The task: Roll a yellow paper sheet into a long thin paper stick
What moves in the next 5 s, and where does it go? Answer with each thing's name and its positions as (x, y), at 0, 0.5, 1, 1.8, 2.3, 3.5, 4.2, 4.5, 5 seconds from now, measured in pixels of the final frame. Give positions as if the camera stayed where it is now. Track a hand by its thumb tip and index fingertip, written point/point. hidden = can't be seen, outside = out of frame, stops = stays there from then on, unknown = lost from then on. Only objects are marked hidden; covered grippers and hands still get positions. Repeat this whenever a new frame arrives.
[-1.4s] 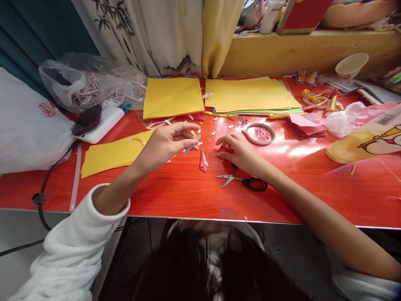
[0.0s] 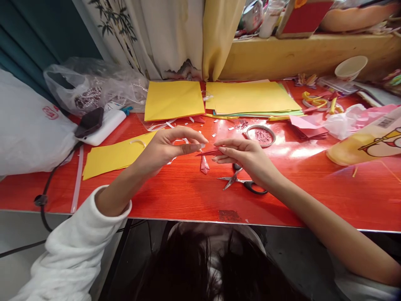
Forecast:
white double-sided tape strip: (196, 148) (204, 155) (211, 162) (205, 161) (206, 161) (206, 162) (207, 158) (209, 153) (214, 147)
left hand: (202, 147)/(204, 143) (208, 154)/(216, 154) (206, 163)/(218, 134) (208, 156)/(209, 144) (208, 156)/(210, 146) (210, 158)/(209, 152) (204, 150)/(207, 149) (201, 148)/(204, 145) (197, 135)/(199, 139)
right hand: (221, 147)/(215, 145) (217, 154)/(208, 147) (215, 155)/(205, 150) (217, 155)/(206, 153) (217, 156)/(206, 154) (214, 158)/(204, 154) (217, 151)/(209, 149) (219, 148)/(212, 146) (226, 143)/(218, 139)

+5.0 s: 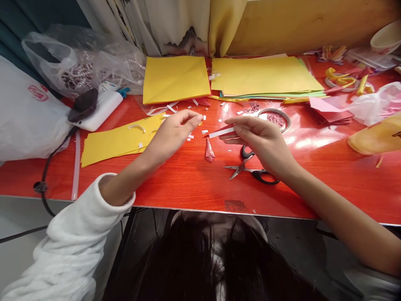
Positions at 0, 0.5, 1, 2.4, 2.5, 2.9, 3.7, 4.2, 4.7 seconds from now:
folded red paper piece: (224, 135) (221, 134) (219, 138) (219, 143) (220, 144) (219, 143) (218, 142) (218, 140) (212, 144)
white double-sided tape strip: (221, 132) (219, 137) (217, 142) (216, 148) (217, 148) (217, 145) (217, 140) (217, 137) (213, 142)
left hand: (202, 117)/(204, 123) (221, 129)/(218, 142) (224, 136)/(217, 151) (223, 140)/(219, 153) (225, 142)/(220, 153) (222, 148)/(220, 149) (215, 137)/(216, 140) (213, 133)/(213, 139) (209, 131)/(212, 126)
right hand: (236, 126)/(226, 123) (232, 131)/(221, 127) (229, 134)/(219, 130) (227, 135)/(219, 132) (226, 136)/(219, 133) (221, 143)/(216, 143) (224, 139)/(218, 139) (226, 139)/(220, 136) (218, 152)/(213, 153)

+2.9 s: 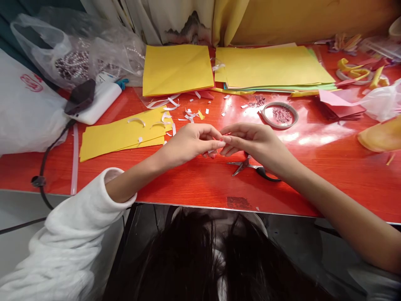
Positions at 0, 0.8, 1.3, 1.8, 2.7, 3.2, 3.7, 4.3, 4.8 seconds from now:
folded red paper piece: (223, 138) (221, 136) (222, 134) (215, 138) (215, 142) (216, 141) (213, 141) (218, 136) (221, 137)
white double-sided tape strip: (221, 140) (221, 134) (221, 131) (217, 137) (216, 141) (216, 139) (214, 140) (219, 136) (223, 137)
left hand: (225, 143)/(224, 144) (218, 131)/(219, 135) (217, 126)/(217, 133) (213, 125)/(215, 119) (217, 120)/(219, 134) (216, 119)/(220, 126) (210, 120)/(216, 118) (223, 132)/(224, 124) (223, 132)/(223, 134)
right hand: (225, 137)/(220, 137) (228, 133)/(221, 133) (231, 132)/(224, 130) (222, 147)/(215, 148) (218, 154)/(221, 164) (221, 152)/(227, 162) (220, 156)/(221, 163) (228, 139)/(221, 150) (228, 140)/(220, 145)

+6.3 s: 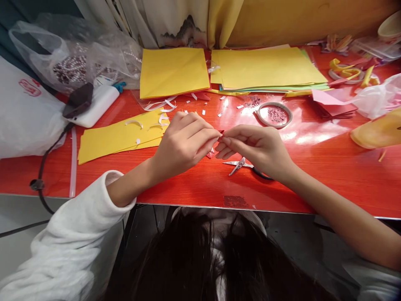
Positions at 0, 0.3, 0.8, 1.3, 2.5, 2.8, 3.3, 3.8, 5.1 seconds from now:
folded red paper piece: (222, 134) (222, 134) (220, 134) (221, 135) (216, 183) (214, 178) (215, 153) (211, 142) (221, 145)
white double-sided tape strip: hidden hidden hidden hidden (216, 181) (212, 177) (215, 152) (211, 142) hidden
left hand: (215, 141)/(220, 138) (217, 138)/(218, 138) (218, 139)/(216, 139) (215, 140)/(218, 139) (212, 139)/(212, 142) (212, 143)/(209, 148) (216, 146)/(213, 153) (203, 125)/(196, 139) (219, 145)/(220, 146)
right hand: (227, 141)/(221, 145) (226, 143)/(220, 147) (225, 144)/(219, 148) (224, 144)/(220, 150) (218, 160)/(220, 155) (214, 180)/(223, 176) (219, 159)/(224, 165) (225, 155)/(219, 159) (226, 145)/(225, 158)

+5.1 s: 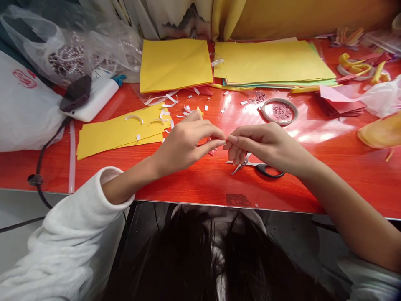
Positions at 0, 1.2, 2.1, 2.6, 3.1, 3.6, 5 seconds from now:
folded red paper piece: (226, 141) (227, 144) (230, 137) (230, 139) (232, 134) (234, 128) (223, 123)
white double-sided tape strip: hidden hidden hidden hidden hidden (234, 126) (222, 121)
left hand: (222, 141)/(223, 143) (225, 151)/(226, 143) (221, 145)/(228, 135) (223, 147)/(229, 138) (225, 147)/(231, 142) (227, 137)/(228, 129) (218, 137)/(226, 133)
right hand: (230, 142)/(229, 155) (232, 139)/(241, 155) (232, 134)/(245, 143) (232, 137)/(245, 146) (232, 141)/(244, 150) (245, 117)/(246, 135) (230, 138)/(222, 139)

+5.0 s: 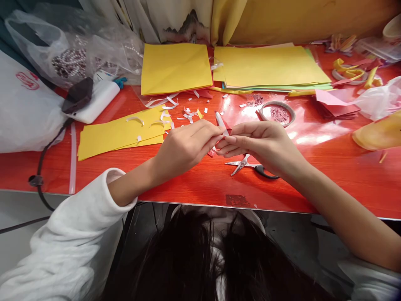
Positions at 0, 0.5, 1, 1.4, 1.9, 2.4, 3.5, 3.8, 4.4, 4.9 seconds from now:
folded red paper piece: (223, 125) (223, 127) (226, 129) (226, 137) (225, 139) (226, 136) (219, 128) (219, 122) (224, 135) (223, 140)
white double-sided tape strip: (222, 124) (222, 126) (223, 128) hidden hidden hidden (199, 113) (169, 94) hidden hidden
left hand: (218, 139)/(225, 135) (219, 140)/(224, 137) (219, 142)/(222, 138) (218, 143)/(220, 142) (220, 146)/(222, 145) (220, 142)/(222, 145) (205, 116)/(202, 107) (171, 88)/(171, 91) (192, 127)/(208, 124) (194, 126)/(204, 128)
right hand: (229, 139)/(222, 140) (229, 138)/(222, 141) (229, 140)/(224, 145) (230, 144)/(225, 150) (228, 147)/(227, 155) (229, 146)/(226, 152) (229, 139)/(225, 142) (231, 134)/(227, 140) (230, 143)/(228, 152) (233, 146)/(222, 130)

